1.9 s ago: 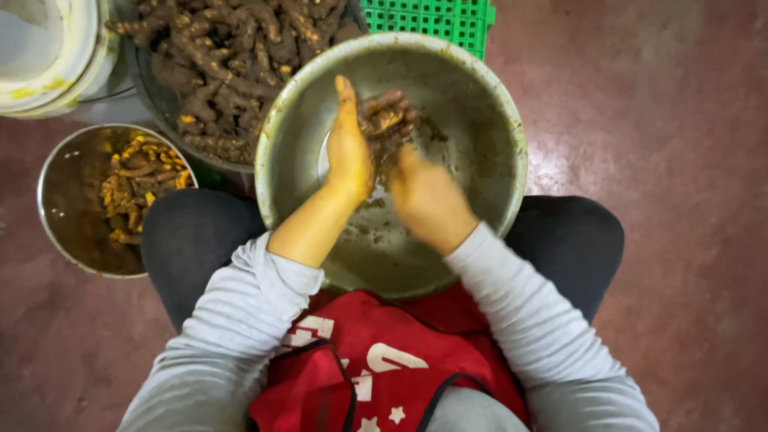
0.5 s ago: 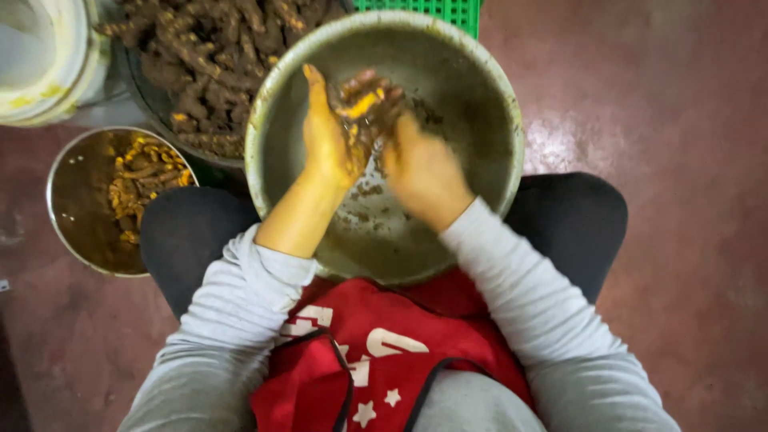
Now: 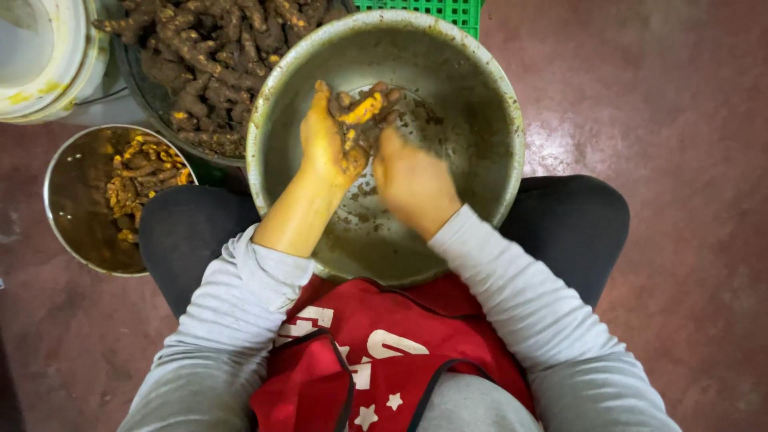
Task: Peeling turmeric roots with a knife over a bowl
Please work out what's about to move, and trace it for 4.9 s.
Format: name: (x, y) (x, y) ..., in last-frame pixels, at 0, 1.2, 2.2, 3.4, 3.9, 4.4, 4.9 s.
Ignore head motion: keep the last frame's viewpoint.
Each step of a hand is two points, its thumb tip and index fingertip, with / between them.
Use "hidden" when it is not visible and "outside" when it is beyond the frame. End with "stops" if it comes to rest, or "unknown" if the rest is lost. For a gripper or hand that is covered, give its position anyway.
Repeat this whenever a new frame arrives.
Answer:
branched turmeric root: (361, 118) (366, 115) (369, 114) (380, 106) (372, 113) stops
small knife: (383, 125) (390, 106) (374, 129) (397, 116) (398, 113) (401, 115) (378, 135)
left hand: (323, 84)/(351, 103) (339, 76)/(362, 86) (366, 77)/(381, 88) (373, 77)/(385, 72) (355, 67)/(393, 80) (338, 65)/(392, 89) (333, 69)/(391, 89)
right hand: (380, 158)/(391, 150) (391, 138)/(405, 135) (389, 152)/(403, 145) (390, 142)/(407, 138) (392, 134)/(407, 138) (399, 135)/(412, 134) (378, 157)/(392, 155)

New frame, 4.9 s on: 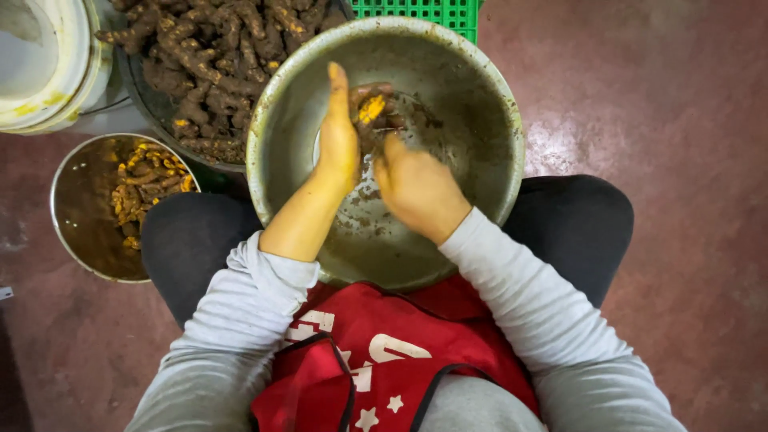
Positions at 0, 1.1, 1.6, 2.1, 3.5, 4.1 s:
small knife: (379, 136) (373, 135) (398, 112) (377, 142) (398, 108) (365, 138)
left hand: (333, 70)/(391, 89) (311, 68)/(381, 83) (314, 70)/(381, 83) (327, 57)/(394, 95) (309, 61)/(386, 78) (309, 83)/(369, 87)
right hand: (379, 158)/(394, 155) (378, 158)/(388, 151) (395, 144)/(405, 134) (385, 170)/(397, 159) (398, 136)/(412, 131) (379, 161)/(387, 153)

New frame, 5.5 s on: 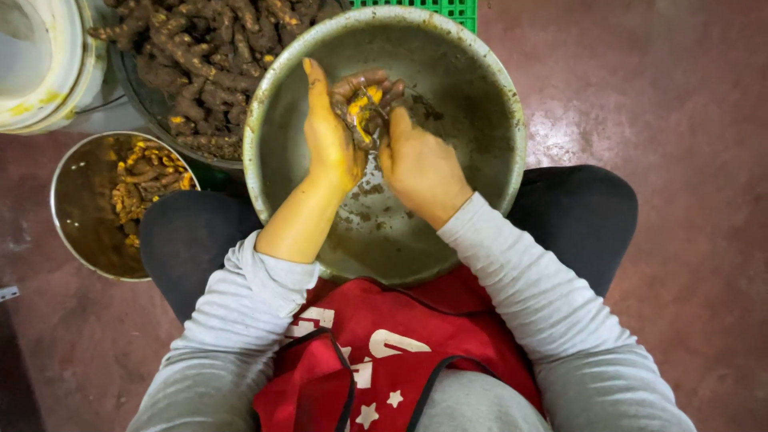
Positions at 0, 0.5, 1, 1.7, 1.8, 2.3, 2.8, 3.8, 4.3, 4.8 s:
branched turmeric root: (362, 112) (359, 107) (367, 116) (359, 113) (361, 113) (368, 112) (365, 109) (382, 101) stops
small knife: (380, 113) (366, 140) (399, 126) (389, 113) (388, 115) (382, 127) (394, 109) (418, 91) (408, 91) (375, 127)
left hand: (305, 65)/(379, 77) (308, 61)/(375, 70) (333, 56)/(388, 70) (307, 76)/(367, 67) (310, 78)/(367, 68) (324, 82)/(380, 75) (316, 78)/(376, 70) (408, 111)/(388, 80) (353, 62)/(395, 90) (364, 72)/(395, 81)
right hand: (384, 147)/(394, 138) (378, 161)/(389, 157) (370, 147)/(372, 125) (386, 143)/(397, 140) (387, 143)/(395, 137) (381, 144)/(389, 133) (389, 139)/(397, 122) (396, 125)/(398, 111) (410, 120)/(425, 122) (386, 149)/(395, 142)

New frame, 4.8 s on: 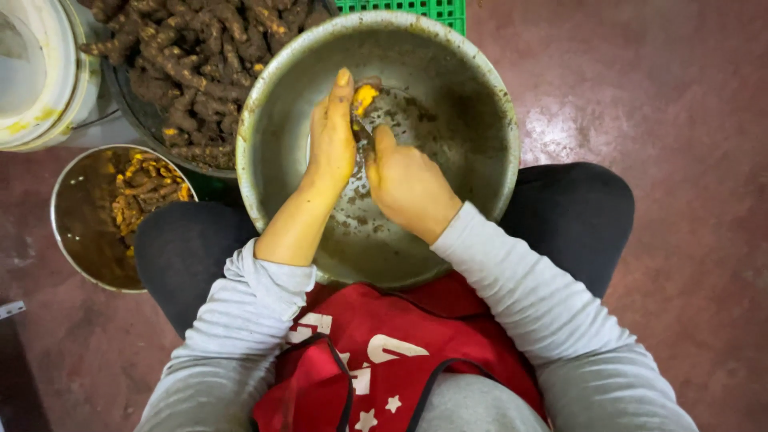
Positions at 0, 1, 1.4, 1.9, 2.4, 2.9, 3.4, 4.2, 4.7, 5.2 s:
branched turmeric root: (364, 102) (360, 108) (353, 108) (355, 108) (355, 105) (356, 119) (361, 124) (349, 123) (347, 119) (345, 114)
small knife: (364, 131) (369, 126) (363, 127) (377, 115) (368, 120) (358, 125) (368, 135) (357, 139) (357, 143) (349, 134)
left hand: (347, 77)/(382, 84) (327, 68)/(384, 81) (316, 63)/(381, 84) (315, 59)/(382, 84) (314, 53)/(376, 69) (331, 52)/(388, 90) (353, 65)/(397, 101) (322, 59)/(391, 89) (309, 57)/(386, 81) (296, 62)/(348, 88)
right hand: (376, 152)/(385, 145) (376, 151)/(386, 141) (373, 154)/(384, 144) (377, 148)/(387, 136) (379, 143)/(394, 136) (377, 156)/(386, 144) (377, 161)/(387, 146) (365, 163)/(377, 153) (366, 164)/(377, 157) (358, 152)/(379, 151)

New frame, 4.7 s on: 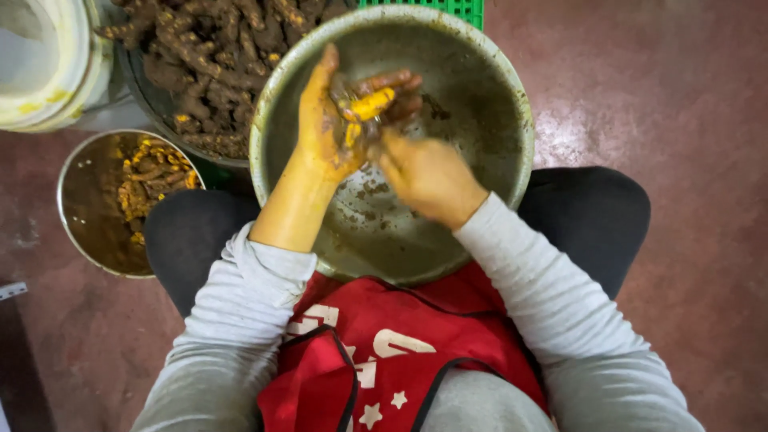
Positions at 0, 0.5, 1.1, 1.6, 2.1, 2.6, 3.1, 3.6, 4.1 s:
small knife: (372, 137) (365, 128) (380, 125) (367, 153) (371, 145) (381, 129) (369, 125) (390, 116) (377, 128)
left hand: (330, 47)/(406, 75) (317, 51)/(368, 80) (330, 53)/(357, 96) (311, 66)/(346, 92) (316, 56)/(347, 90) (351, 62)/(374, 85) (353, 70)/(369, 88) (327, 52)/(369, 67) (341, 54)/(395, 75)
right hand: (380, 158)/(391, 152) (373, 146)/(394, 146) (377, 149)/(396, 147) (370, 168)/(386, 160) (373, 160)/(391, 157) (385, 151)/(402, 147) (378, 149)/(391, 137) (398, 127)/(415, 139) (385, 142)/(406, 143)

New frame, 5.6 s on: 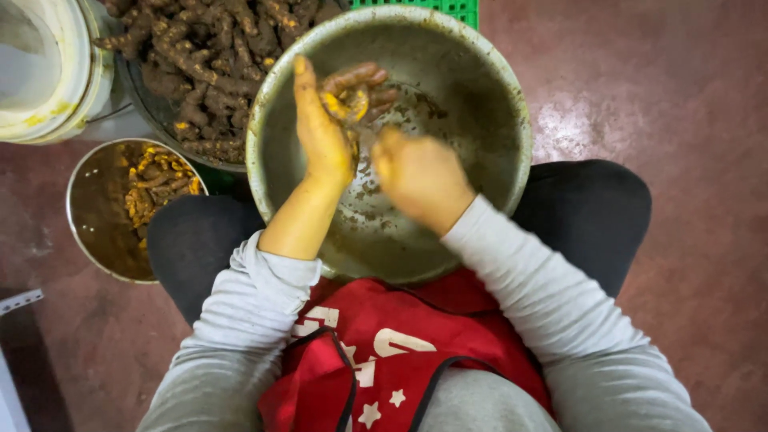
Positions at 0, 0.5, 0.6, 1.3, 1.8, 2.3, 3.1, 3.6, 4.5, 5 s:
branched turmeric root: (346, 109) (360, 118) (357, 114) (376, 113) (360, 112) (357, 115) (346, 121) (345, 123) (347, 119) (350, 119)
small knife: (368, 136) (387, 109) (366, 132) (382, 133) (389, 129) (403, 105) (377, 124) (370, 134) (362, 133) (357, 134)
left hand: (301, 65)/(374, 72) (326, 76)/(380, 67) (323, 73)/(367, 54) (359, 92)/(367, 42) (375, 103)/(368, 34) (322, 60)/(385, 74) (308, 76)/(369, 82) (309, 72)/(370, 85) (314, 59)/(379, 85) (306, 57)/(377, 86)
right hand: (381, 144)/(394, 150) (389, 130)/(401, 136) (380, 147)/(396, 155) (389, 140)/(407, 145) (389, 138)/(404, 137) (405, 119)/(418, 128) (378, 144)/(391, 140) (372, 149)/(390, 145) (365, 155)/(377, 139) (363, 149)/(382, 147)

